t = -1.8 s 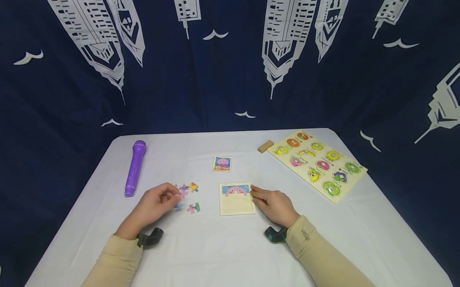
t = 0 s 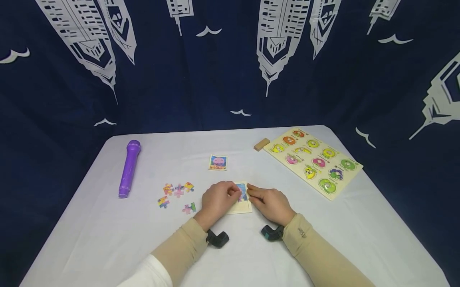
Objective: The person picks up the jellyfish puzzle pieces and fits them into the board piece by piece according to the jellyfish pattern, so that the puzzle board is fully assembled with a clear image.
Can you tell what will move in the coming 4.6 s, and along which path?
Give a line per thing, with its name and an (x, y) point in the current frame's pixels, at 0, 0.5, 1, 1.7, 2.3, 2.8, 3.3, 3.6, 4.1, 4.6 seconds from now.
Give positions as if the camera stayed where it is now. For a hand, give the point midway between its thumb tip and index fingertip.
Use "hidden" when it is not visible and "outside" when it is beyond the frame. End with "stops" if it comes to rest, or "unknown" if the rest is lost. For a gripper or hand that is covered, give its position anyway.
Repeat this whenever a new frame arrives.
left hand: (245, 194) (245, 196) (246, 196) (245, 197) (246, 194) (190, 181) (171, 189) (178, 192) (182, 197) (184, 197)

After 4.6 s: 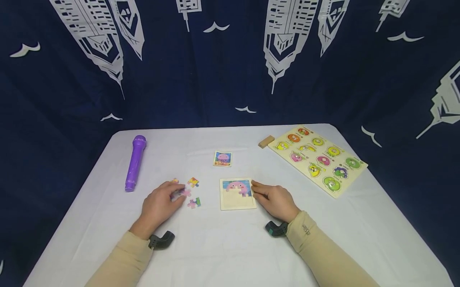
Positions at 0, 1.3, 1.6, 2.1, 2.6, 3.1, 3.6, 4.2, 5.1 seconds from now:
pink and purple puzzle piece: (185, 192) (183, 195) (183, 196) (183, 198) (188, 199) (207, 196) (236, 193) stops
left hand: (189, 192) (188, 194) (188, 194) (188, 194) (191, 191) (212, 190) (237, 189) stops

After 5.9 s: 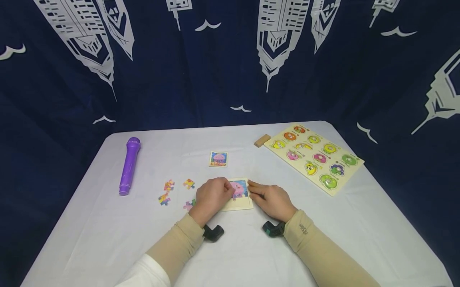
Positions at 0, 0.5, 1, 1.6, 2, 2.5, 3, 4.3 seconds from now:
left hand: (236, 191) (236, 190) (236, 190) (205, 175) (189, 198) (192, 200) (193, 202) (195, 201)

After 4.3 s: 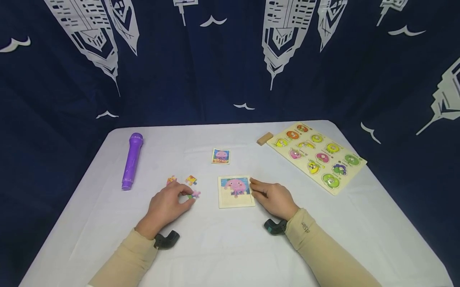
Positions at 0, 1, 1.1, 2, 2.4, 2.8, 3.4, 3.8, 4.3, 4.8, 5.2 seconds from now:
green and pink puzzle piece: (194, 195) (195, 197) (195, 198) (221, 194) (227, 192) stops
left hand: (198, 198) (197, 198) (197, 197) (223, 190) (230, 188) stops

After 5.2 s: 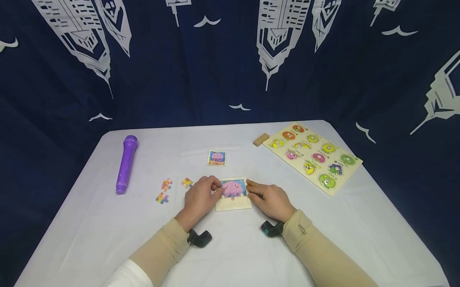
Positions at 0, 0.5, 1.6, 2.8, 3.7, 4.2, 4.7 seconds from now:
yellow, purple and blue puzzle piece: (162, 198) (162, 198) (162, 198) (162, 197) (166, 200) (171, 199) (170, 197)
left hand: (227, 189) (228, 188) (227, 187) (169, 198) (171, 196) (174, 198) (174, 194)

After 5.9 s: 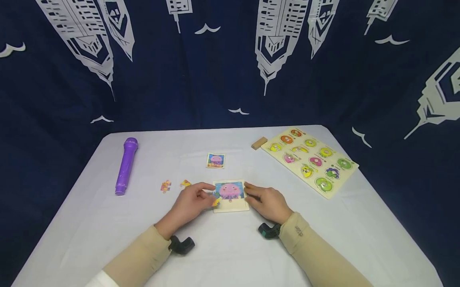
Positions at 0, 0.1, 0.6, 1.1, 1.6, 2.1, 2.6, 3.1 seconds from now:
yellow, purple and blue puzzle piece: (215, 202) (224, 202) (238, 201) (241, 203) stops
left hand: (220, 196) (228, 196) (243, 196) (246, 198) (246, 200) (247, 202) (247, 202) (244, 198)

